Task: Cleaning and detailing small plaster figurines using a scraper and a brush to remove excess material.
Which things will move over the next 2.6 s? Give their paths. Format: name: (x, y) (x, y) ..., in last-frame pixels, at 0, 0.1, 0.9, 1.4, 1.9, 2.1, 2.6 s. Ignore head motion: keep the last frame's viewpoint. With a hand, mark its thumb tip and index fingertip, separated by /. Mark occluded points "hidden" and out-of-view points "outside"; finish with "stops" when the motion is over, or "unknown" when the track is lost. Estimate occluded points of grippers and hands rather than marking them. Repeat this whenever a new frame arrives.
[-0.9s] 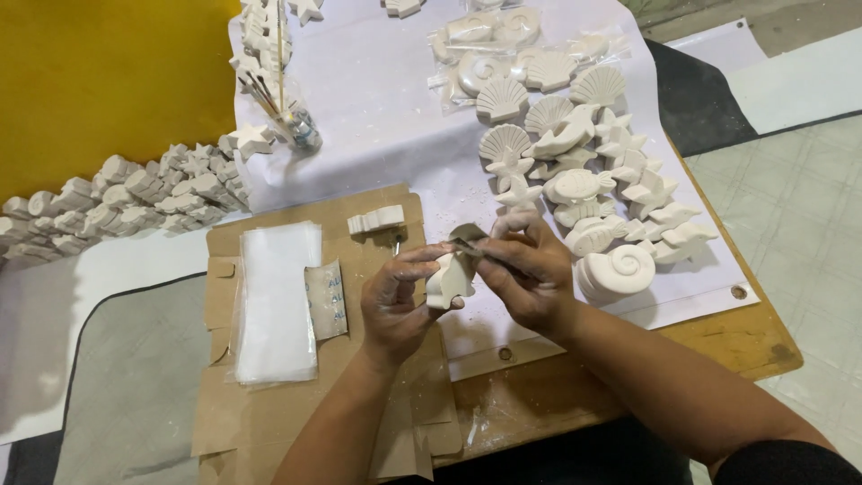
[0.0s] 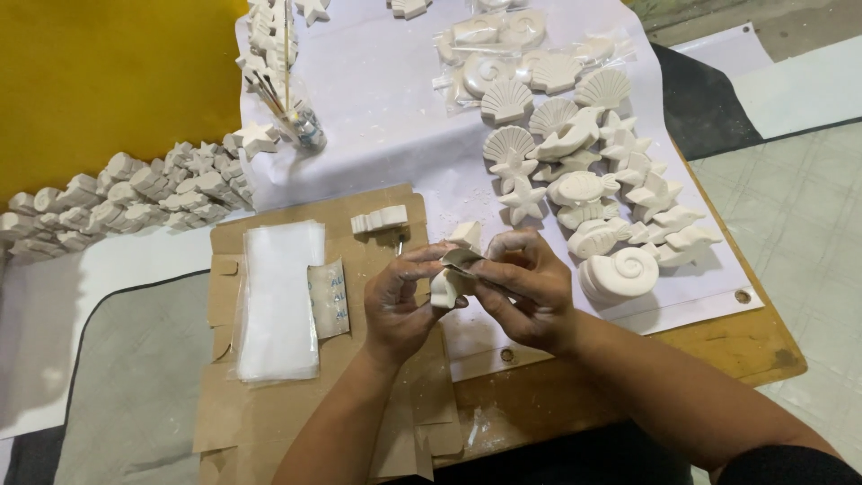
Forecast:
white plaster dolphin figurine: (453, 273) (454, 274) (433, 249) (438, 249) (369, 218) stops
folded dark sandpaper scraper: (462, 260) (472, 234) (517, 235) (530, 225) (466, 237) (454, 244) (463, 251)
left hand: (468, 299)/(443, 270) (467, 298)/(441, 270) (395, 249)/(425, 227) (406, 251)/(430, 225) (350, 237)/(352, 207) (357, 237)/(350, 210) (353, 233)/(358, 218)
right hand: (480, 275)/(475, 271) (487, 251)/(480, 242) (479, 258)/(492, 234) (487, 239)/(507, 217) (466, 259)/(473, 211) (442, 279)/(435, 250) (406, 348)/(407, 347)

